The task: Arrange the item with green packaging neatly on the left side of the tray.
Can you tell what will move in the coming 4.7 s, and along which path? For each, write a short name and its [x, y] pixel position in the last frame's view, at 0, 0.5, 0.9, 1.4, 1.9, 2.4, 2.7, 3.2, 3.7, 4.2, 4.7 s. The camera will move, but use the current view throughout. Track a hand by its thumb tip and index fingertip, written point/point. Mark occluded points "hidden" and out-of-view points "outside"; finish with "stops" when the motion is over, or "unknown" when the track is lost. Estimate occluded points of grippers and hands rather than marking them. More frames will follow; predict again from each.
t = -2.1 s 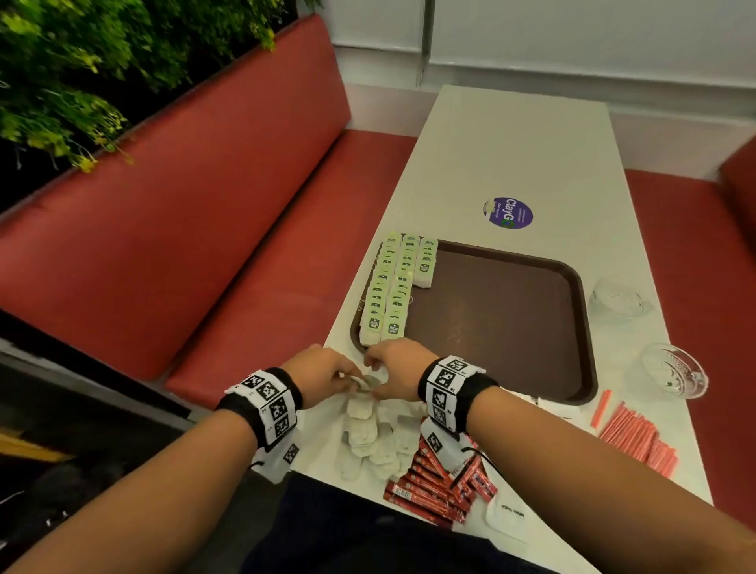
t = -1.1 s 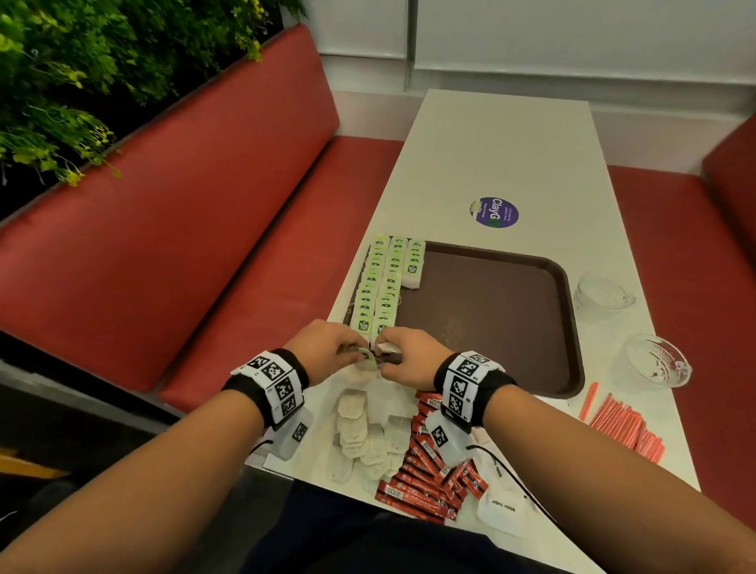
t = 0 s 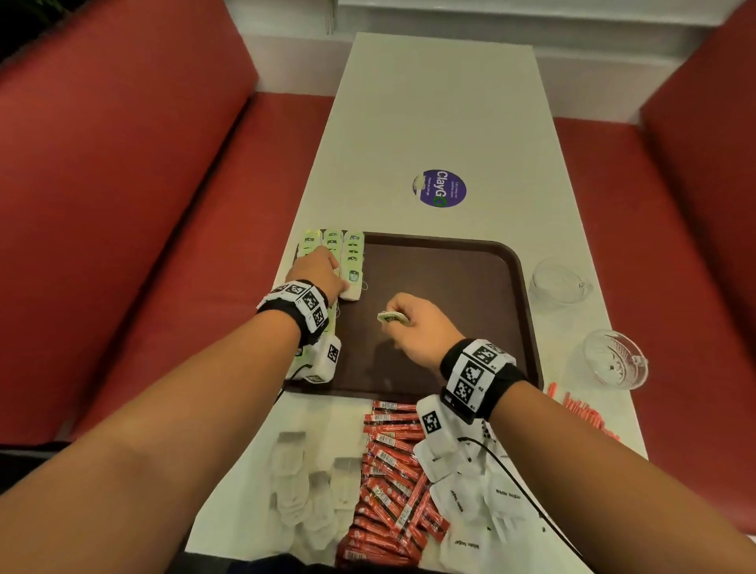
green-tagged tea bag: [392, 317] [384, 309] [383, 299] [352, 299] [352, 298] [352, 299] [345, 298] stops
green-tagged tea bag: hidden hidden hidden hidden hidden hidden hidden hidden [297, 432] [290, 416] [313, 384]
green-tagged tea bag: hidden hidden hidden hidden hidden hidden hidden hidden [321, 428] [336, 403] [343, 375]
left hand: [346, 284]/[335, 268] [359, 293]/[353, 283] [390, 280]/[383, 288] [355, 285]/[354, 282] [362, 275]/[345, 266] [364, 283]/[349, 280] [327, 389]/[321, 385] [293, 517]/[294, 465] [292, 459]/[298, 424] [288, 434]/[301, 406] [310, 383]/[316, 379]
right hand: [385, 323]/[388, 325] [380, 311]/[380, 314] [380, 297]/[381, 305] [371, 352]/[373, 335] [371, 399]/[368, 390] [364, 399]/[362, 387] [328, 455]/[334, 432] [324, 539]/[333, 501] [335, 435]/[328, 427] [331, 419]/[342, 413] [321, 393]/[323, 376]

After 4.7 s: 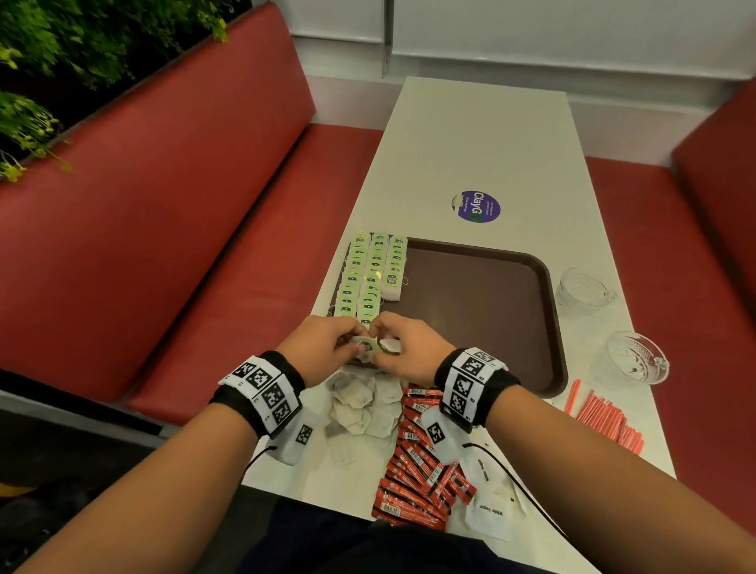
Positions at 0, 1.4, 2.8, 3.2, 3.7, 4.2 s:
green-tagged tea bag: [364, 348] [397, 299] hidden hidden hidden hidden
green-tagged tea bag: [389, 346] [433, 304] [392, 303] [395, 307] [389, 301] [389, 301]
left hand: [362, 348]/[367, 344] [409, 282]/[394, 274] [391, 288]/[386, 283] [401, 297]/[389, 285] [379, 338]/[364, 325] [371, 380]/[368, 369]
right hand: [371, 356]/[373, 342] [424, 306]/[427, 312] [428, 377]/[429, 372] [428, 376]/[428, 372] [427, 377]/[427, 373] [394, 390]/[389, 374]

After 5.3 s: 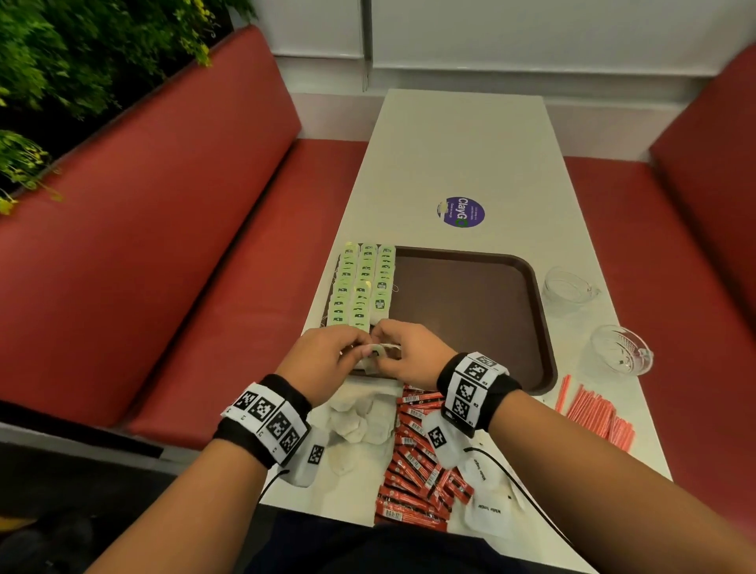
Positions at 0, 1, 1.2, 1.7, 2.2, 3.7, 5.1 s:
green-tagged tea bag: [369, 353] [380, 316] [382, 321] [386, 317] hidden hidden hidden
green-tagged tea bag: [385, 349] [425, 321] [425, 319] [420, 313] [411, 306] [377, 327] [377, 327]
green-tagged tea bag: hidden hidden hidden hidden hidden [348, 392] [348, 369]
green-tagged tea bag: hidden hidden hidden hidden hidden [367, 402] [384, 360]
left hand: [368, 346]/[371, 351] [375, 314]/[366, 304] [384, 307]/[374, 306] [404, 287]/[397, 301] [405, 298]/[405, 298] [354, 369]/[353, 369] [345, 365]/[347, 365]
right hand: [372, 361]/[376, 350] [420, 326]/[425, 331] [419, 324]/[420, 327] [415, 318]/[416, 318] [403, 317]/[411, 318] [369, 422]/[366, 402] [379, 366]/[388, 371]

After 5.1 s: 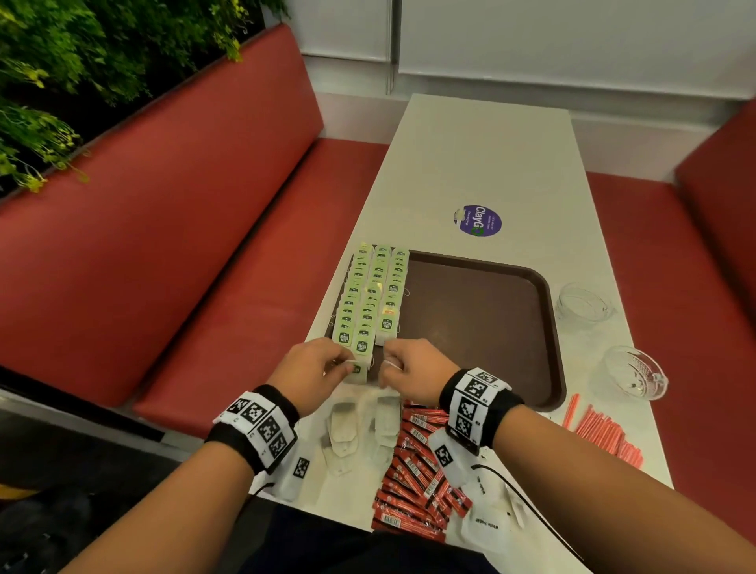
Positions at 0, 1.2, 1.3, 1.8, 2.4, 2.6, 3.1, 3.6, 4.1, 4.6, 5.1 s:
green-tagged tea bag: [354, 369] [391, 334] [395, 334] [391, 335] [387, 337] hidden hidden hidden hidden hidden hidden
green-tagged tea bag: [391, 363] [422, 343] [421, 344] [421, 338] [412, 321] [386, 342] [390, 343] [384, 341] stops
green-tagged tea bag: [343, 424] [343, 424] [343, 424] [343, 424] [343, 424] [343, 424] [343, 424] [343, 424] [343, 424] [340, 421] [348, 403]
green-tagged tea bag: [387, 417] [387, 417] [387, 417] [387, 417] [387, 417] [387, 417] [387, 417] [387, 417] [387, 417] [382, 427] [380, 387]
left hand: [351, 365]/[354, 365] [397, 333]/[389, 323] [402, 341]/[390, 334] [417, 308]/[406, 327] [406, 310]/[411, 310] [389, 325]/[393, 326] [402, 334]/[383, 320] [379, 355]/[359, 341] [367, 349]/[354, 349] [342, 450]/[342, 422] [349, 386]/[353, 384]
right hand: [386, 368]/[394, 375] [419, 348]/[422, 347] [418, 349]/[420, 348] [415, 339]/[417, 340] [407, 347]/[413, 341] [411, 381]/[414, 367] [414, 382]/[415, 380] [397, 356]/[387, 333] [386, 366]/[384, 336] [391, 440]/[387, 413] [381, 392]/[391, 395]

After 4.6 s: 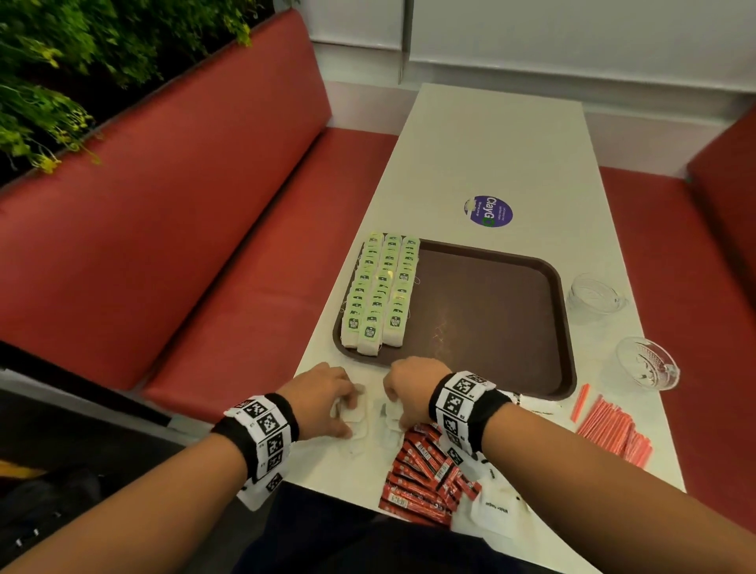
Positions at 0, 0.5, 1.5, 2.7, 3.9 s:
green-tagged tea bag: [352, 405] [361, 387] [395, 337] [395, 338] hidden
green-tagged tea bag: [392, 412] [392, 372] [432, 346] [411, 322] [396, 331]
left hand: [353, 433]/[353, 406] [362, 371]/[365, 369] [391, 317]/[394, 320] [407, 312]/[407, 316] [385, 368]/[386, 358]
right hand: [402, 425]/[398, 398] [393, 377]/[404, 380] [431, 348]/[432, 350] [409, 342]/[417, 313] [396, 392]/[396, 379]

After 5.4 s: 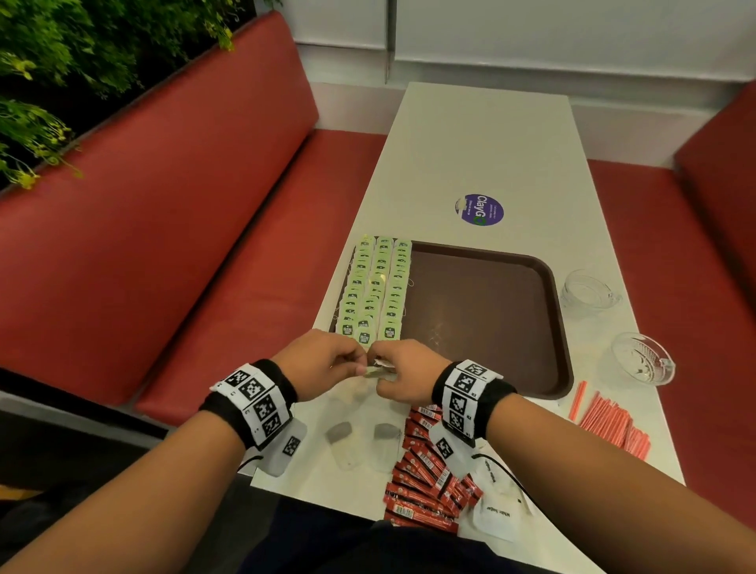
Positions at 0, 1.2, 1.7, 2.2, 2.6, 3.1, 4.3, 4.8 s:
green-tagged tea bag: [365, 372] [389, 350] [395, 343] [390, 347] hidden hidden hidden hidden
green-tagged tea bag: [383, 372] [438, 327] [431, 325] [396, 322] [389, 346] [383, 349] [382, 348] hidden
green-tagged tea bag: [343, 445] [343, 445] [343, 445] [343, 445] [343, 445] [343, 445] [348, 395] [361, 371]
green-tagged tea bag: [385, 445] [385, 445] [385, 445] [385, 445] [385, 445] [385, 445] [372, 399] [375, 369]
left hand: [364, 369]/[361, 371] [399, 361]/[396, 345] [406, 327]/[404, 326] [391, 312]/[393, 313] [388, 346]/[381, 328] [371, 351]/[366, 335] [340, 390]/[347, 380] [356, 368]/[368, 358]
right hand: [378, 382]/[374, 367] [432, 329]/[434, 333] [430, 324]/[425, 323] [415, 339]/[417, 338] [410, 349]/[402, 353] [391, 353]/[407, 365] [384, 385]/[374, 387] [364, 374]/[364, 365]

